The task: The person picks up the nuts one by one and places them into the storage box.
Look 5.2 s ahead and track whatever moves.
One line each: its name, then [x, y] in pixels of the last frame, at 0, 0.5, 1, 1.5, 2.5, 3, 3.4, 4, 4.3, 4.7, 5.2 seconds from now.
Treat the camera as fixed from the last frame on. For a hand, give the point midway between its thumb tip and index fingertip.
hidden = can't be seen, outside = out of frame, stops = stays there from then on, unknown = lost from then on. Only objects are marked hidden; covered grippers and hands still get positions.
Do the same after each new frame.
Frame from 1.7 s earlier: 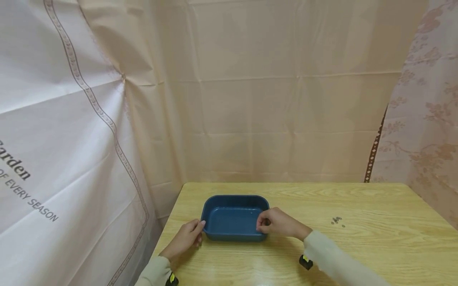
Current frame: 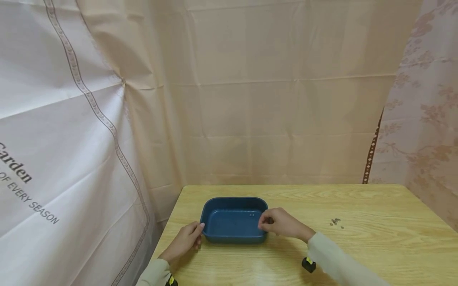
right hand: [260, 227] [268, 224] [280, 222] [294, 222] [316, 224] [327, 227] [333, 228] [342, 229] stops

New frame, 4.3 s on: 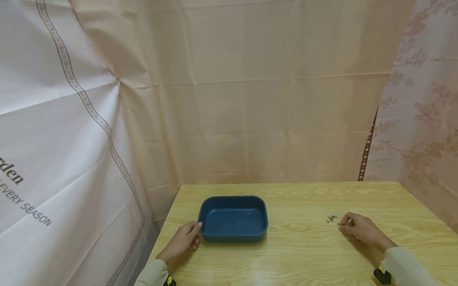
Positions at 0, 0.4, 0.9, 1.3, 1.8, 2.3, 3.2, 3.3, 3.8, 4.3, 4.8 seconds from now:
small metal nut: [339, 225] [339, 225] [337, 225] [337, 226] [338, 226] [338, 226] [336, 225] [335, 225] [331, 224] [325, 223] [318, 221]
right hand: [340, 227] [337, 225] [339, 227] [340, 228] [341, 227] [340, 226] [338, 225] [337, 225] [332, 225] [326, 223] [319, 220]

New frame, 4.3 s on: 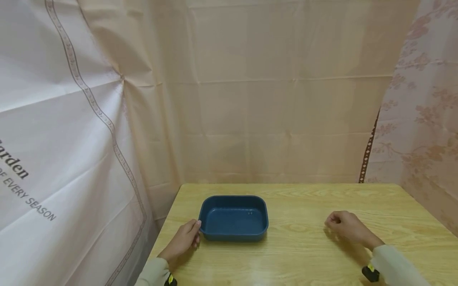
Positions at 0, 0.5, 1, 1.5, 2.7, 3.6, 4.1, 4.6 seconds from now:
small metal nut: [326, 223] [318, 221] [311, 219] [306, 218] [295, 216] [285, 215] [281, 218] [276, 219]
right hand: [326, 224] [319, 221] [311, 219] [307, 218] [296, 215] [287, 215] [282, 217] [277, 219]

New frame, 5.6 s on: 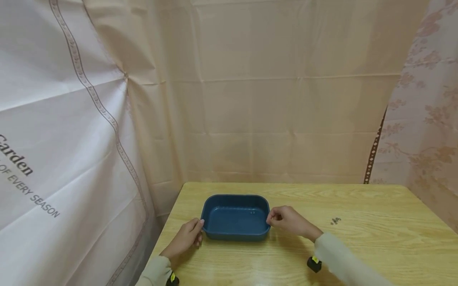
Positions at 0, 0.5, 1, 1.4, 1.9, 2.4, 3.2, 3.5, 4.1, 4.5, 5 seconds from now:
small metal nut: [268, 222] [266, 224] [266, 225] [266, 225] [236, 219] stops
right hand: [269, 222] [267, 224] [267, 225] [267, 226] [267, 225] [272, 221] [287, 220] [294, 220] [309, 221] [319, 223] [332, 223]

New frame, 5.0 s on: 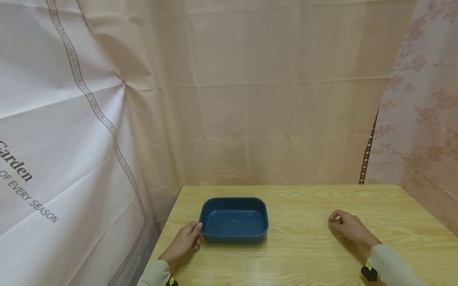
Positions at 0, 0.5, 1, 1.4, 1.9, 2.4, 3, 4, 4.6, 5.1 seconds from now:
small metal nut: [334, 219] [334, 219] [334, 219] [334, 219] [335, 221] [335, 223] [335, 223] [329, 221] [325, 221] [321, 221]
right hand: [328, 223] [334, 222] [335, 223] [335, 223] [337, 226] [338, 226] [338, 226] [331, 223] [326, 223] [321, 222]

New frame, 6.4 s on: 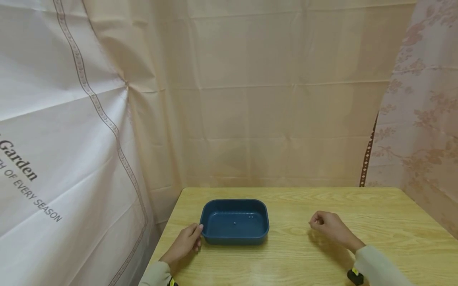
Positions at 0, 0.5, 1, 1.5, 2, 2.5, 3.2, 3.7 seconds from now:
small metal nut: [309, 223] [306, 223] [301, 222] [295, 222] [289, 222] [283, 225] [273, 227] [270, 230]
right hand: [311, 224] [307, 224] [303, 223] [297, 222] [291, 223] [284, 225] [275, 228] [273, 230]

